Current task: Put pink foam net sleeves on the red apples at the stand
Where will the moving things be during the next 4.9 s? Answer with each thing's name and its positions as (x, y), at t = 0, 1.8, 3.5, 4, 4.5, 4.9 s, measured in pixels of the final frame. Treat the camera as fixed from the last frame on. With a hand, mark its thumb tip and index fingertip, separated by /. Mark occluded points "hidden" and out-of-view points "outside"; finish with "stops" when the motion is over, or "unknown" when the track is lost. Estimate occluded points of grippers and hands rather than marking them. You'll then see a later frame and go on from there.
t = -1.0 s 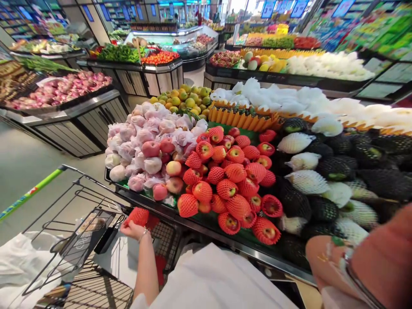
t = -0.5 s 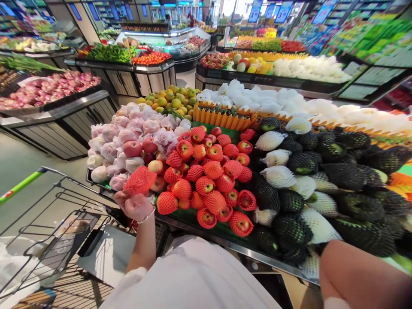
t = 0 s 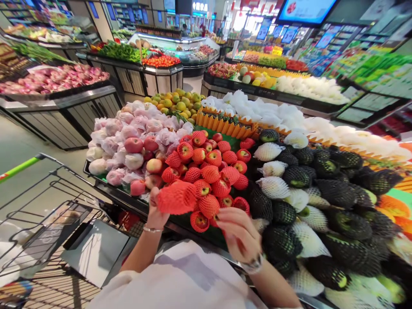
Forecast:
pink foam net sleeve: (176, 198) (274, 242) (220, 205) (214, 206) (217, 203) (218, 206)
right hand: (219, 228)/(213, 218) (270, 241)/(271, 229) (220, 209)/(213, 200) (230, 210)/(221, 204) (226, 212)/(218, 195) (230, 215)/(227, 200)

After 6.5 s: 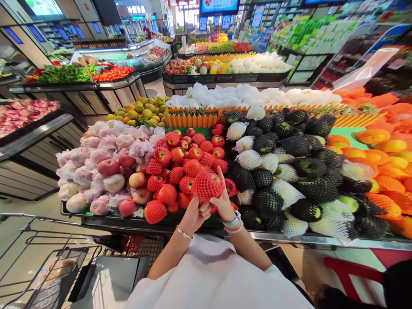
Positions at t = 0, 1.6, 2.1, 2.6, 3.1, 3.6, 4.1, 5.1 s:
pink foam net sleeve: (207, 185) (216, 204) (219, 201) (214, 190) (222, 193) (219, 184) (226, 189) (223, 193)
red apple: (207, 186) (217, 203) (219, 199) (214, 190) (222, 193) (219, 184) (226, 189) (224, 192)
left hand: (201, 193)/(200, 207) (224, 221)/(215, 194) (232, 221)/(201, 186) (208, 183)/(209, 180) (224, 191)/(212, 180) (203, 182)/(211, 174) (163, 194)/(173, 177) unknown
right hand: (211, 201)/(221, 166) (236, 202)/(220, 189) (246, 201)/(244, 177) (249, 185)/(246, 172) (242, 184)/(234, 172) (225, 197)/(229, 176) (220, 193)/(231, 181) unknown

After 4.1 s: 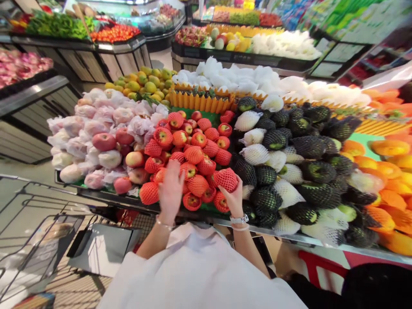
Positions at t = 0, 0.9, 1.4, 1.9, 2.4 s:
pink foam net sleeve: (226, 180) (222, 184) stops
pink foam net sleeve: hidden hidden hidden (131, 215) (194, 192)

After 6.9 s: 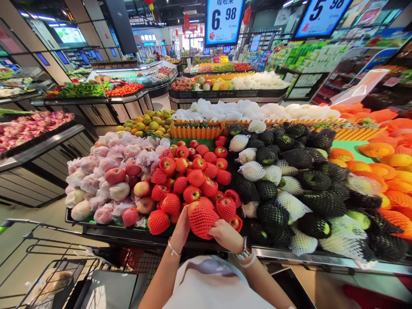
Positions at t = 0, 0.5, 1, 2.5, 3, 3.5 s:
pink foam net sleeve: (204, 219) (207, 219) (207, 222) (212, 211) (217, 207) (207, 211)
red apple: (196, 212) (200, 215) (206, 217) (213, 209) (219, 205) (207, 211)
left hand: (186, 207)/(195, 205) (192, 206)/(200, 207) (198, 215)/(202, 211) (201, 211)/(212, 211) (188, 203)/(192, 196) unknown
right hand: (209, 227)/(210, 239) (210, 226)/(203, 220) unknown

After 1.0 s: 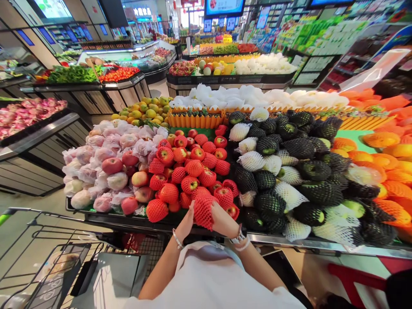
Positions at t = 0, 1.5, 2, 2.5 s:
pink foam net sleeve: (204, 210) (209, 200) (214, 197) (204, 200)
red apple: (203, 206) (210, 198) (216, 194) (204, 200)
left hand: (195, 204)/(199, 200) (198, 200)/(208, 201) (184, 193)/(188, 186) unknown

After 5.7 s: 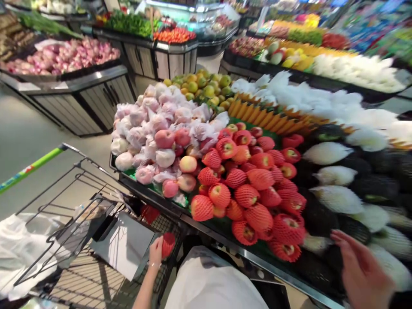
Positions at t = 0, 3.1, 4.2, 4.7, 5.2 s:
pink foam net sleeve: (167, 245) (283, 221) (282, 226) (276, 222) (315, 235)
red apple: hidden (271, 208) (281, 225) (282, 227) (313, 233)
left hand: (165, 235)/(164, 247) (282, 223)/(270, 204) unknown

